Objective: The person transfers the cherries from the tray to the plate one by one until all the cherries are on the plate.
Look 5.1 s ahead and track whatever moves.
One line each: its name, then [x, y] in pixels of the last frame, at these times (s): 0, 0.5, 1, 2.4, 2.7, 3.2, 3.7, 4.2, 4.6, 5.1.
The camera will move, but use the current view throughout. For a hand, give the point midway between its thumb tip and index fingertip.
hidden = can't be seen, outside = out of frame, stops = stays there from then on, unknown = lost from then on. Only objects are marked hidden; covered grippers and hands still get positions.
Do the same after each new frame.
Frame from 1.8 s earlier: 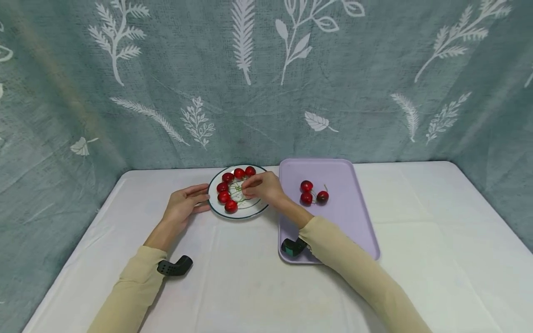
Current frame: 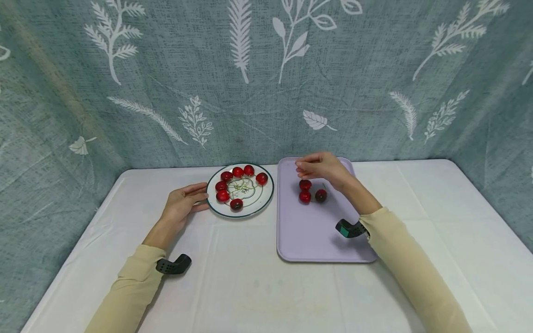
red cherry: [321, 195] [321, 195] [321, 195] [331, 195] [325, 191] [308, 188] [286, 193] [270, 197] [259, 199] [245, 206]
right hand: [287, 165] [312, 179] [314, 189] [316, 180] [312, 176] [298, 172] [277, 177] [261, 181] [249, 184] [236, 193]

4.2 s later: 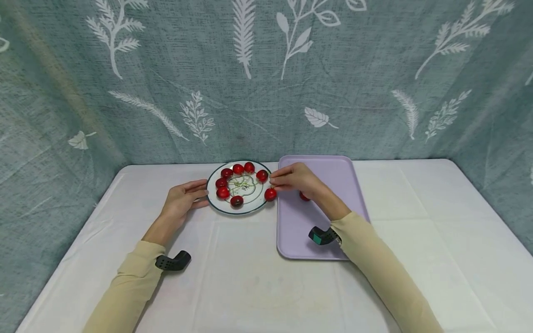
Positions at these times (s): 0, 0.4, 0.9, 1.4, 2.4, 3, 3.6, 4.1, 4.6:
red cherry: [271, 194] [259, 196] [245, 203] [240, 204] [249, 199] stops
right hand: [261, 178] [250, 181] [237, 190] [234, 192] [272, 170] [301, 175] [304, 189] stops

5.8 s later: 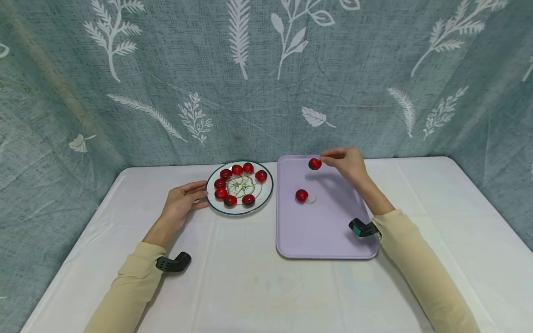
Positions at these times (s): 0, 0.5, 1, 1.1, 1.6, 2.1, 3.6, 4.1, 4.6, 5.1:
red cherry: [315, 164] [315, 161] [312, 170] [310, 171] [291, 178] [272, 186] [255, 197] [258, 193] stops
right hand: [309, 157] [308, 149] [297, 154] [295, 155] [281, 163] [261, 172] [241, 186] [252, 173] [268, 170] [288, 179]

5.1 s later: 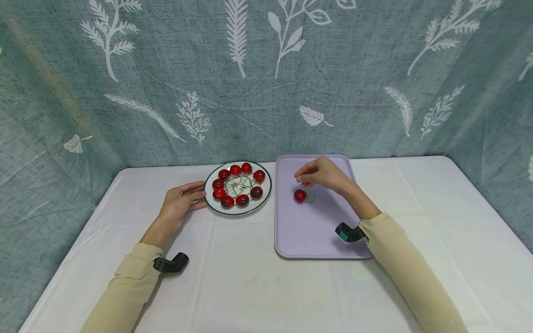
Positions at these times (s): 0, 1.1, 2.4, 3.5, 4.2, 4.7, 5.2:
red cherry: [300, 195] [300, 195] [291, 199] [321, 175] [321, 174] [310, 171] [305, 177]
right hand: [286, 178] [303, 197] [289, 201] [308, 177] [315, 172] [307, 161] [298, 163]

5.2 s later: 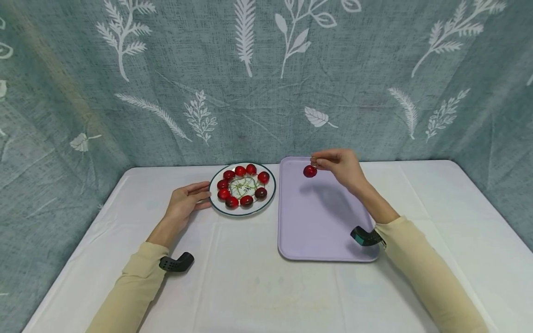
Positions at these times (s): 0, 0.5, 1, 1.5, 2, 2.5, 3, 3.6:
red cherry: [310, 171] [293, 174] [276, 181] [270, 183] [267, 186] stops
right hand: [302, 158] [283, 160] [262, 167] [255, 171] [247, 175] [241, 177] [244, 173] [278, 159]

